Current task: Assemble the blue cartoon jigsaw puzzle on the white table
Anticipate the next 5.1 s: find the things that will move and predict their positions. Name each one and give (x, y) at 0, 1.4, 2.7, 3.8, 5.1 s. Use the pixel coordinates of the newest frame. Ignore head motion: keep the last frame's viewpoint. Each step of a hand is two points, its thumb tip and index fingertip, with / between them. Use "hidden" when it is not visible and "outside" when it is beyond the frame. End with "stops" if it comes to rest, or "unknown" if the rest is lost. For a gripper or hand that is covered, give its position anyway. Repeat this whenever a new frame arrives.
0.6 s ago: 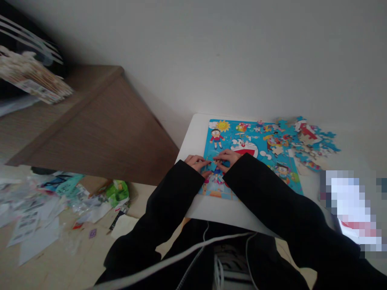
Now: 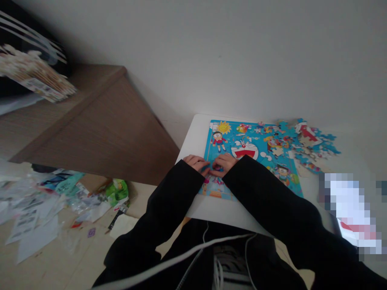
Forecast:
left hand: (210, 168)/(209, 163) (203, 174)/(201, 166) (208, 163)/(207, 156) (210, 160)/(210, 153) (211, 162)/(210, 158)
right hand: (209, 171)/(214, 169) (221, 168)/(221, 158) (220, 162)/(219, 152) (220, 162)/(219, 152) (218, 163)/(213, 162)

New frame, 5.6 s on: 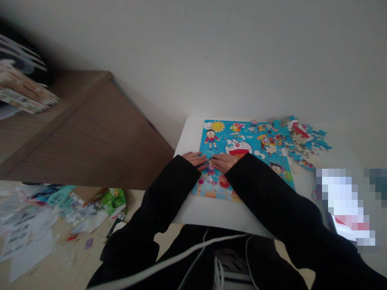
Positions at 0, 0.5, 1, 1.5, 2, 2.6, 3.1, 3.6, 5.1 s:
left hand: (207, 164)/(205, 160) (207, 164)/(209, 163) (207, 165)/(206, 165) (206, 168)/(205, 159) (206, 196)/(208, 174) (211, 194)/(212, 177) (212, 182)/(211, 180) (201, 193)/(197, 190) (228, 192)/(228, 192)
right hand: (213, 164)/(210, 163) (211, 165)/(208, 162) (210, 165)/(207, 160) (221, 191)/(215, 167) (243, 201)/(239, 174) (262, 199)/(260, 185) (230, 187)/(227, 180) (222, 188)/(218, 183) (242, 182)/(237, 178)

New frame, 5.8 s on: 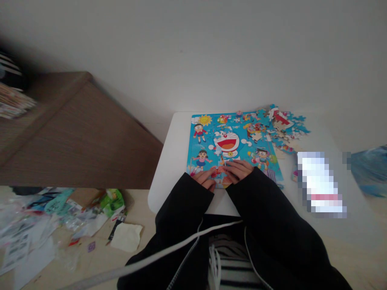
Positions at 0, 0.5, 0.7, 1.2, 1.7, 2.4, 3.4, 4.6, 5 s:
left hand: (215, 183)/(215, 184) (218, 185)/(220, 181) (218, 185)/(219, 182) (216, 188)/(218, 184) (218, 183)/(218, 184) (229, 179)/(225, 173) (231, 182)/(228, 177) (229, 179)/(228, 176) (227, 177)/(227, 178)
right hand: (227, 171)/(223, 167) (224, 171)/(223, 161) (225, 170)/(223, 162) (219, 170)/(219, 153) (224, 178)/(225, 162) (236, 178)/(234, 170) (237, 175)/(234, 170) (231, 183)/(228, 183) (231, 186)/(228, 183)

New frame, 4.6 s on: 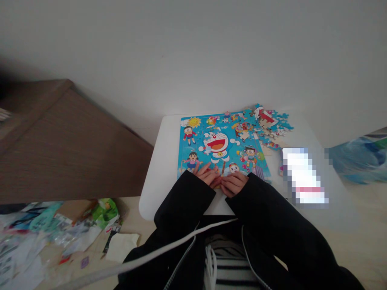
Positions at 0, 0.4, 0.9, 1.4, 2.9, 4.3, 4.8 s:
left hand: (220, 179)/(219, 176) (218, 178)/(219, 179) (217, 179)/(219, 178) (217, 179)/(219, 177) (197, 193)/(192, 184) (193, 177)/(190, 166) (192, 176)/(193, 164)
right hand: (223, 183)/(220, 184) (222, 186)/(220, 184) (289, 123)/(291, 118) (256, 119)/(257, 114) (227, 125)/(225, 111) (193, 176)/(194, 161) (192, 175)/(194, 161)

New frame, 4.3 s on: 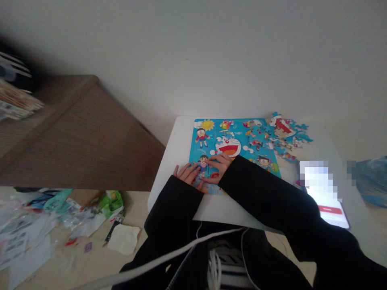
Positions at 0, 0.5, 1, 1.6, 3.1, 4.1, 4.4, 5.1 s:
left hand: (202, 180)/(200, 168) (201, 178)/(203, 167) (201, 177)/(204, 167) (201, 178)/(203, 166) (210, 194)/(211, 176) (214, 191)/(211, 176) (214, 191)/(210, 176) (221, 186)/(213, 169)
right hand: (203, 179)/(205, 163) (202, 178)/(204, 164) (203, 178)/(202, 164) (218, 152)/(216, 144) (212, 164)/(215, 163) (211, 151)/(211, 152) (212, 152)/(212, 149) (212, 151)/(211, 148)

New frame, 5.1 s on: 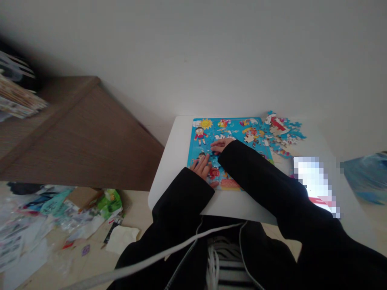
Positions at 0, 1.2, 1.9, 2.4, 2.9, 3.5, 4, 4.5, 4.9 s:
small blue puzzle piece: (215, 153) hidden (214, 150) (210, 147) (209, 147) (212, 148) hidden hidden hidden
left hand: (219, 182)/(212, 167) (217, 184)/(212, 167) (207, 153)/(200, 147) (213, 151)/(212, 153) (212, 150)/(212, 152) (212, 152)/(213, 152) (213, 152)/(213, 154) (276, 171)/(283, 168) outside
right hand: (210, 149)/(209, 146) (209, 152)/(208, 146) (211, 146)/(209, 142) (212, 145)/(213, 143) (212, 146)/(212, 144) (211, 147)/(213, 146) (223, 143)/(226, 137) (213, 138)/(213, 134) (297, 86)/(242, 109)

